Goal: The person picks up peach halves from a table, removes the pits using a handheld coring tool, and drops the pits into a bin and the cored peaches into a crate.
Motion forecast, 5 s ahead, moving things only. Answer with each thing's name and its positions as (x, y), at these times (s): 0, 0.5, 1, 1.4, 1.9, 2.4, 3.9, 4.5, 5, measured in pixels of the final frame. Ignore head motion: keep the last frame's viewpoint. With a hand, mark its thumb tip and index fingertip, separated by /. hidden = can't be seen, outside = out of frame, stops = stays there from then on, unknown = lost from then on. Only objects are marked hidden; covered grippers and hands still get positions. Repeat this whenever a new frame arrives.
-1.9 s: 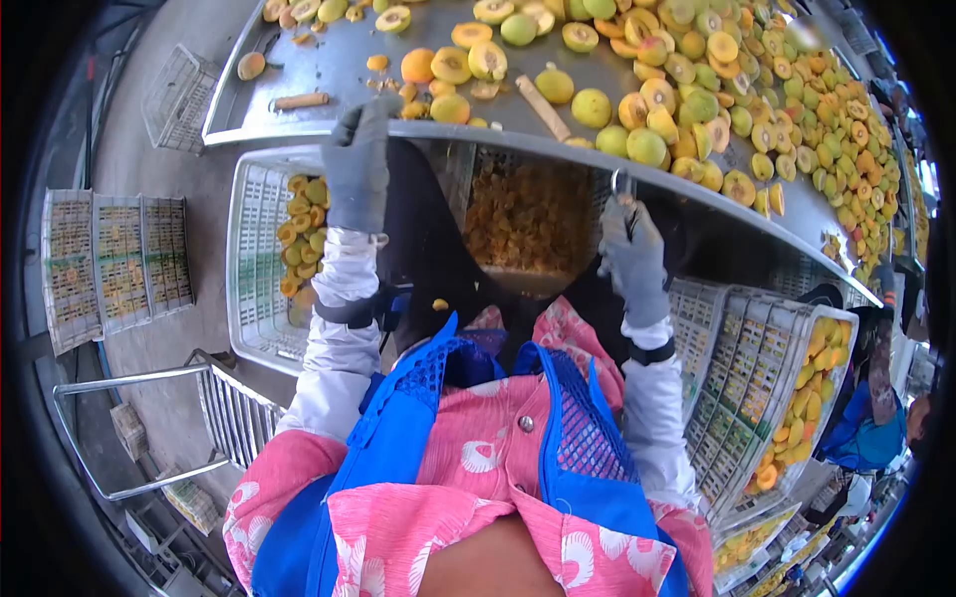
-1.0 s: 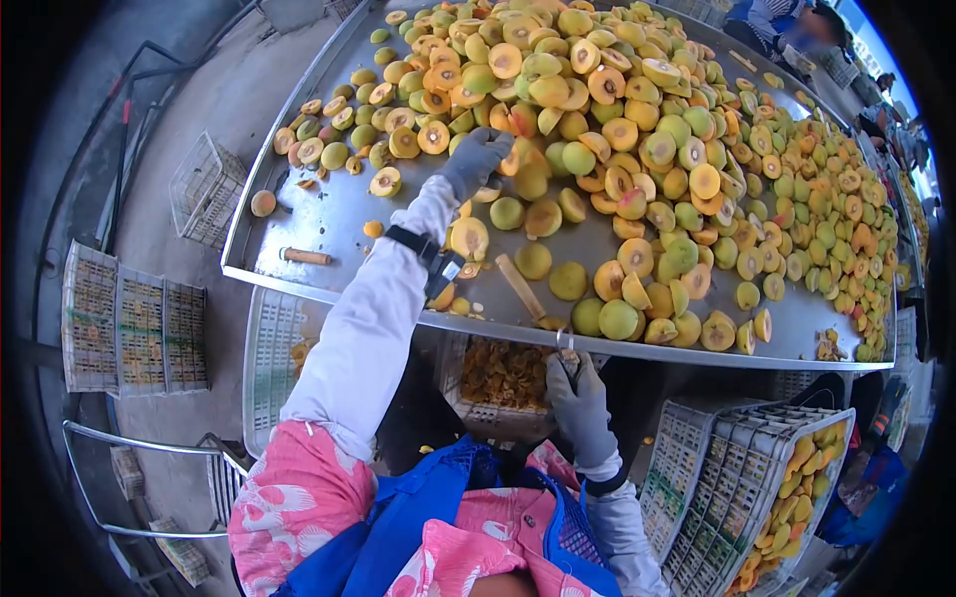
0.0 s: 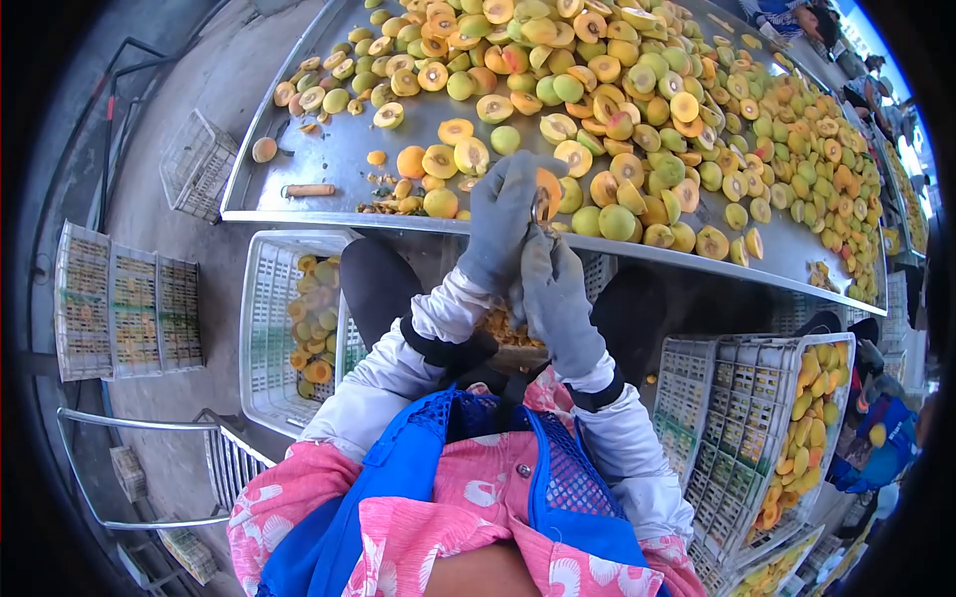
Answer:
wooden-handled coring tool: (538, 227) (544, 238) (510, 259) (499, 282) (509, 274) (353, 146) (370, 94) (314, 123) (288, 148)
orange-fleshed peach half: (544, 194) (546, 210) (524, 242) (504, 247) (332, 214) hidden hidden hidden hidden
yellow-orange peach half: hidden hidden hidden hidden hidden hidden (290, 112) (290, 120) (271, 139)
left hand: (526, 157)/(556, 169) (520, 182)/(551, 180) (512, 212)/(548, 214) (499, 214)/(516, 238) (295, 203)/(340, 195) (295, 293)/(297, 301) (286, 113)/(281, 101) (292, 126)/(279, 108) (251, 136)/(273, 123)
right hand: (534, 235)/(516, 246) (533, 259)/(512, 258) (519, 263)/(495, 310) (506, 270)/(488, 303) (505, 294)/(521, 304) (351, 175)/(360, 164) (366, 100)/(373, 104) (311, 140)/(316, 143) (281, 162)/(294, 162)

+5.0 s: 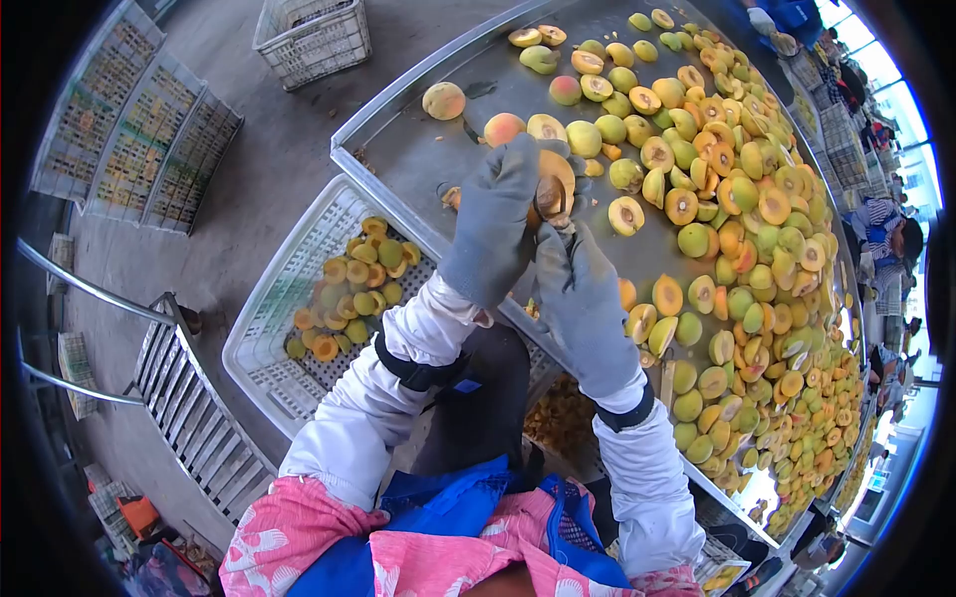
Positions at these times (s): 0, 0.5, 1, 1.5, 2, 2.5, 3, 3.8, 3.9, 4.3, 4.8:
wooden-handled coring tool: (560, 224) (582, 348) (617, 484) (634, 452) (649, 223) (577, 54) hidden hidden hidden (693, 386) (658, 516)
yellow-orange peach half: (550, 187) (600, 326) (616, 460) (584, 468) hidden hidden hidden hidden hidden hidden hidden
pale yellow peach half: (662, 336) (662, 336) (662, 336) (662, 336) (662, 336) (662, 336) (662, 336) (662, 336) (666, 335) (678, 346) (656, 472)
left hand: (527, 153)/(559, 152) (593, 277)/(619, 290) (629, 439)/(638, 453) (601, 474)/(600, 465) (328, 291)/(329, 293) (361, 289)/(367, 295) (368, 272)/(378, 269) (686, 378)/(682, 353) (679, 358)/(672, 332) (691, 375)/(696, 351) (676, 481)/(678, 472)
right hand: (543, 241)/(551, 248) (583, 367)/(558, 393) (618, 485)/(607, 515) (633, 458)/(608, 470) (643, 214)/(629, 210) (567, 67)/(573, 60) (717, 268)/(707, 235) (667, 386)/(668, 381) (669, 385)/(669, 380) (687, 400)/(694, 395) (645, 527)/(633, 525)

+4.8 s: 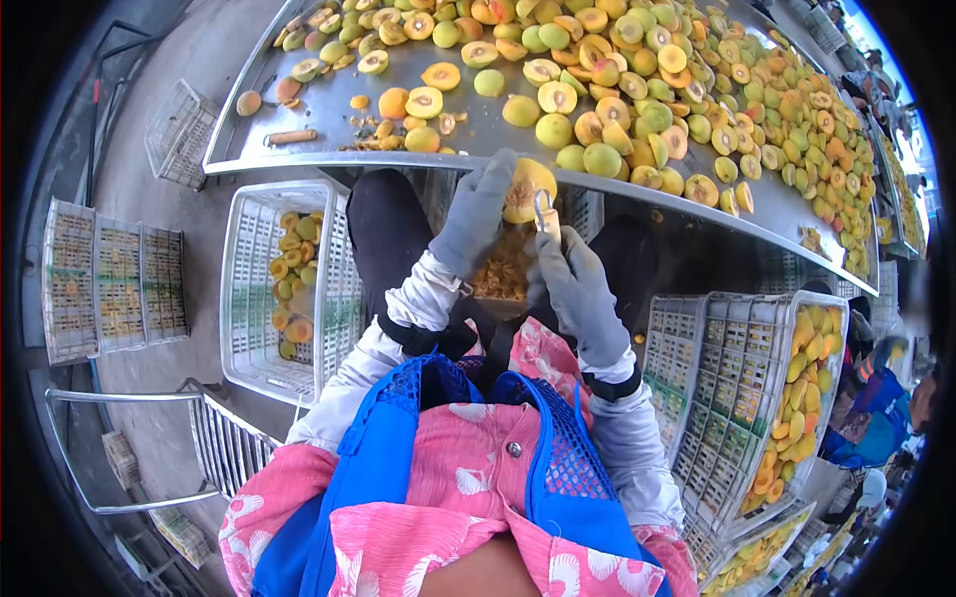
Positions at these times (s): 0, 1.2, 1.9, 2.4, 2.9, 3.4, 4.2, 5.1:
wooden-handled coring tool: (547, 219) (548, 246) (533, 251) (504, 228) (423, 228) (482, 218) (489, 174) (504, 205)
pale yellow peach half: (527, 191) (553, 214) (546, 223) (424, 199) (426, 204) (325, 222) hidden hidden
yellow peach half: (424, 101) (424, 101) (424, 101) (424, 101) (424, 101) (424, 101) (477, 151) (517, 185)
left hand: (502, 158)/(526, 161) (552, 170)/(569, 184) (548, 184)/(562, 201) (395, 161)/(433, 168) (383, 162)/(430, 168) (320, 203)/(323, 200) (462, 121)/(477, 112) (513, 139)/(532, 173)
right hand: (539, 240)/(533, 252) (538, 250)/(522, 273) (540, 239)/(530, 276) (515, 228)/(499, 269) (417, 236)/(421, 273) (497, 214)/(490, 262) (478, 184)/(471, 199) (507, 200)/(489, 244)

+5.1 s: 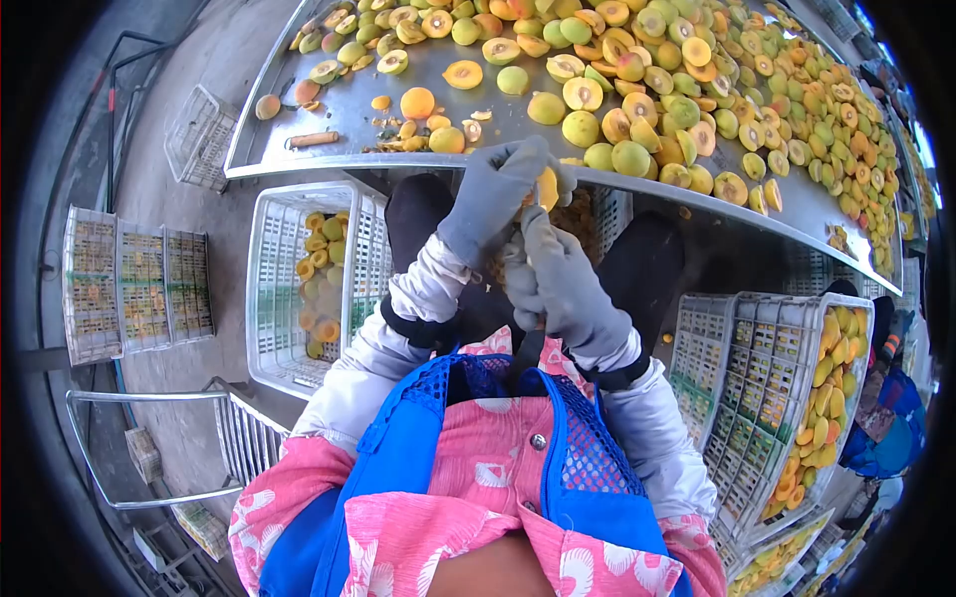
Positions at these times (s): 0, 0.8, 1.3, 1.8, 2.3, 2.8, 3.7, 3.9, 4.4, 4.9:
wooden-handled coring tool: (532, 209) (538, 226) (542, 198) (534, 192) (580, 180) (541, 195) (538, 227) (542, 231) (539, 230) (552, 225)
yellow peach half: (545, 188) (383, 204) hidden hidden hidden hidden hidden hidden hidden hidden
orange-skinned peach half: (417, 103) (417, 103) (455, 124) (514, 161) (542, 178) (516, 179) (540, 201) (546, 208) (548, 207) (566, 202)
left hand: (539, 141)/(560, 175) (368, 183)/(372, 187) (443, 91)/(420, 83) (483, 123)/(530, 138) (520, 158)/(536, 145) (482, 150)/(525, 144) (543, 152)/(557, 179) (553, 159)/(557, 187) (560, 160)/(564, 187) (574, 156)/(584, 180)
right hand: (536, 204)/(517, 250) (544, 220)/(528, 261) (544, 208)/(555, 218) (529, 206)/(522, 230) (567, 178)/(545, 197) (520, 214)/(535, 217) (521, 228)/(516, 250) (520, 233)/(508, 263) (518, 233)/(512, 263) (531, 229)/(529, 262)

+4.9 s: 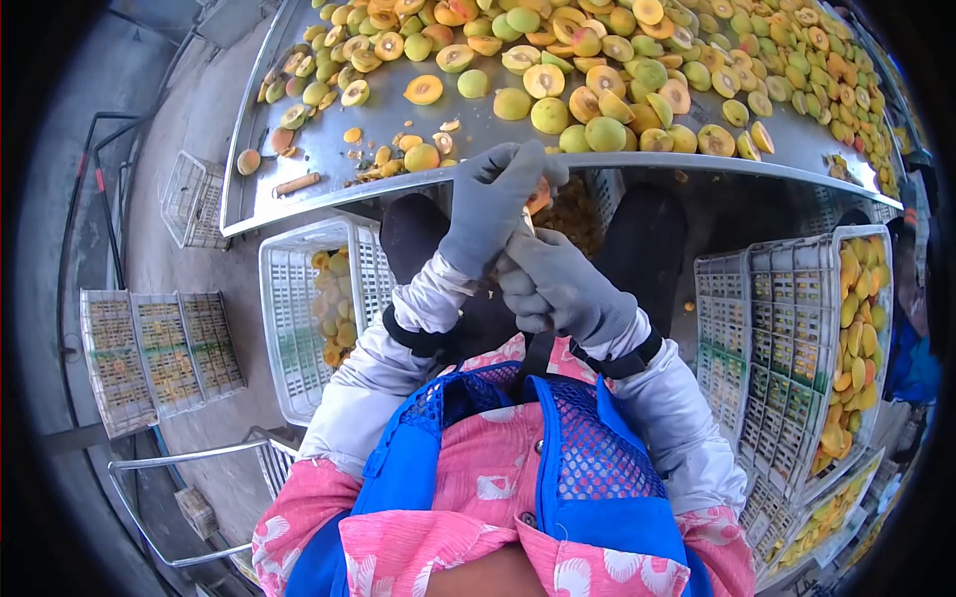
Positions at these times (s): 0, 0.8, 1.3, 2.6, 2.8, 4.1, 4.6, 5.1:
wooden-handled coring tool: (526, 221) (550, 226) (554, 221) (574, 209) (522, 202) (528, 279) (522, 252) (560, 173)
orange-skinned peach half: (536, 194) (485, 178) hidden hidden hidden hidden hidden hidden
golden peach half: (424, 90) (424, 90) (424, 90) (427, 104) (481, 149) (545, 230) hidden hidden
left hand: (533, 146)/(552, 168) (508, 180)/(478, 144) (317, 213)/(316, 210) (429, 100)/(427, 99) (468, 143)/(483, 147) (524, 185)/(559, 203) (376, 184)/(361, 169) (516, 111)/(510, 94)
right hand: (506, 229)/(511, 263) (538, 229)/(538, 258) (536, 233)/(538, 247) (562, 212)/(550, 234) (513, 216)/(508, 230) (536, 255)/(521, 303) (528, 235)/(516, 276) (546, 182)/(542, 210)

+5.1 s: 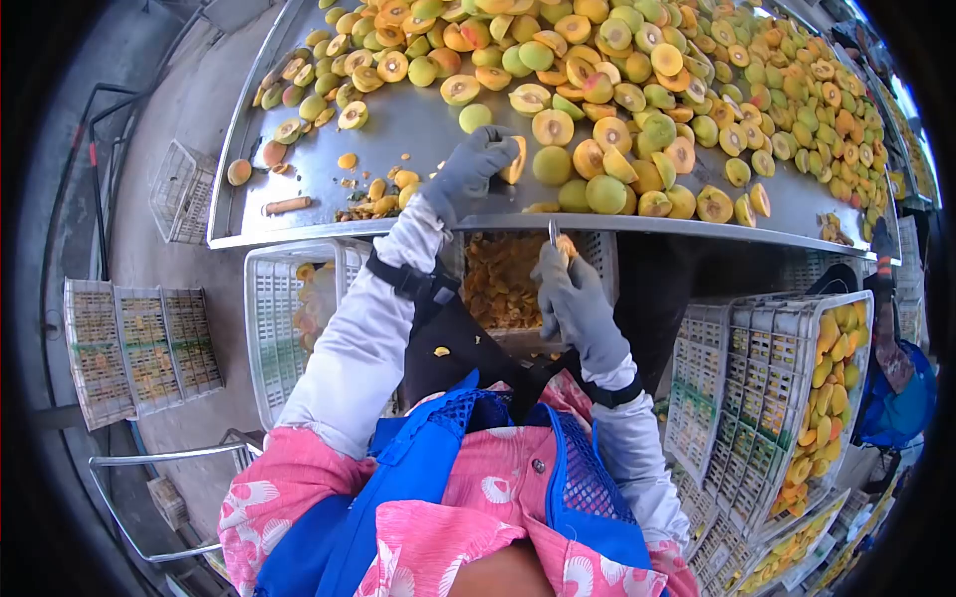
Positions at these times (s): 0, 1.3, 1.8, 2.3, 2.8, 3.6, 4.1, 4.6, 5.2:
wooden-handled coring tool: (559, 243) (541, 274) (513, 304) (534, 297) (533, 260) (527, 254) (518, 268) (554, 261) (560, 267)
yellow-green peach half: (511, 158) (514, 244) (532, 265) (359, 262) hidden hidden hidden hidden hidden
green-skinned peach half: (475, 118) (475, 118) (475, 118) (475, 118) (485, 147) (513, 231) (508, 249) (525, 232) (556, 250)
left hand: (520, 166)/(515, 143) (518, 240)/(534, 198) (507, 225)/(557, 248) (342, 251)/(343, 250) (495, 128)/(489, 101) (481, 202)/(511, 197) (478, 216)/(484, 218) (500, 198)/(541, 181) (526, 206)/(566, 204)
right hand: (544, 253)/(537, 278) (521, 281)/(516, 298) (523, 284)/(509, 340) (541, 283)/(527, 328) (534, 260)/(527, 293) (506, 271)/(513, 267) (497, 278)/(498, 283) (534, 274)/(523, 285) (537, 279)/(539, 274)

